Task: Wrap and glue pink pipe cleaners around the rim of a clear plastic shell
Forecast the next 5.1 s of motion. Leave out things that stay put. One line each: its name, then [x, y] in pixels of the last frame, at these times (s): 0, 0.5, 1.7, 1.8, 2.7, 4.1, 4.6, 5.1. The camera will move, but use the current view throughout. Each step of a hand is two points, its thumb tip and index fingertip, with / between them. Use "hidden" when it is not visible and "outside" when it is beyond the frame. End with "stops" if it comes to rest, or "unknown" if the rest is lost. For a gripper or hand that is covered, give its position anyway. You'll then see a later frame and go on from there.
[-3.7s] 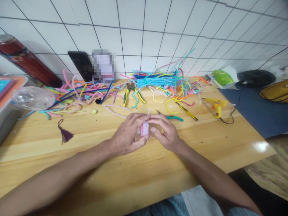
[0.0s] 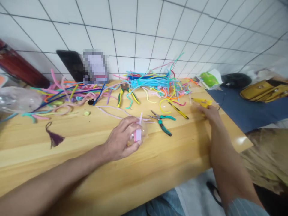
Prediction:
yellow hot glue gun: [198, 108] [186, 114] [165, 124] stops

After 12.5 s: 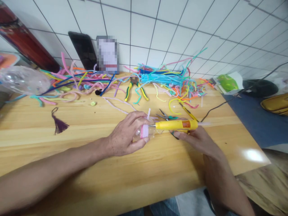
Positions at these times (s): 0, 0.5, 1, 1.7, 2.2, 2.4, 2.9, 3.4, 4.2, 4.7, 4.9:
clear plastic shell with pink pipe cleaner strips: [145, 130] [145, 130] [145, 130] [144, 131] [146, 132] [145, 132] [146, 138] [145, 135] stops
yellow hot glue gun: [176, 125] [178, 125] [192, 122] [229, 112] [225, 114] stops
left hand: [144, 136]/[150, 125] [144, 136]/[150, 125] [145, 136]/[150, 125] [144, 136]/[150, 124] [146, 137]/[150, 125] [146, 138]/[150, 126] [146, 143]/[152, 132] [146, 141]/[151, 130] [146, 139]/[150, 129] stops
right hand: [173, 133]/[172, 131] [173, 133]/[172, 131] [185, 130]/[183, 129] [219, 113]/[219, 116] [219, 124]/[222, 127] [196, 124]/[195, 122] [160, 119]/[162, 125] [174, 110]/[173, 112] [159, 119]/[157, 120] [195, 102]/[191, 101] [195, 104]/[191, 104]

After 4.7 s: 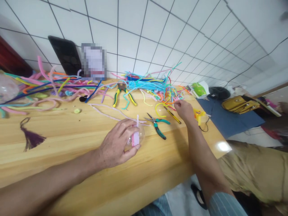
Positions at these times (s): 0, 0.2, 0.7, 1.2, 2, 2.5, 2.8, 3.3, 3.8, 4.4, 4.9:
clear plastic shell with pink pipe cleaner strips: [135, 137] [136, 137] [136, 137] [136, 138] [136, 138] [137, 138] [137, 138] [139, 140] [141, 137] [136, 137] [137, 138]
long pink pipe cleaner: hidden hidden hidden hidden hidden hidden hidden hidden [96, 88] [132, 88] [127, 97]
short red pipe cleaner: [171, 107] [172, 108] [173, 113] stops
left hand: [137, 142]/[140, 131] [136, 142]/[140, 131] [137, 142]/[139, 131] [136, 142]/[140, 132] [136, 142]/[140, 132] [138, 144]/[141, 132] [139, 145]/[141, 132] [140, 147]/[143, 134] [143, 147]/[144, 133] [138, 143]/[140, 130] [138, 144]/[141, 132]
right hand: [176, 105]/[173, 105] [177, 107]/[174, 107] [174, 112]/[173, 113] [179, 107]/[177, 107] [169, 106]/[168, 106] [141, 106]/[138, 107] [129, 101]/[127, 101] [109, 96]/[109, 95] [116, 91]/[110, 86] [149, 134]/[152, 135] [138, 135]/[144, 135]

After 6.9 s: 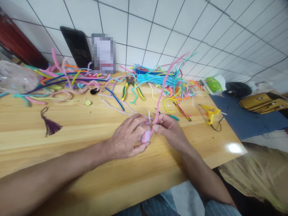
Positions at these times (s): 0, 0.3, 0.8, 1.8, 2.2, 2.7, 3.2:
long pink pipe cleaner: [165, 81] [155, 73] [211, 96] [213, 126] [210, 156] [211, 152] [195, 112]
right hand: [152, 127]/[155, 127] [151, 134]/[154, 132] [148, 128]/[153, 129] [151, 124]/[153, 126] [152, 123]/[155, 126] [153, 121]/[157, 123] [155, 124]/[161, 126]

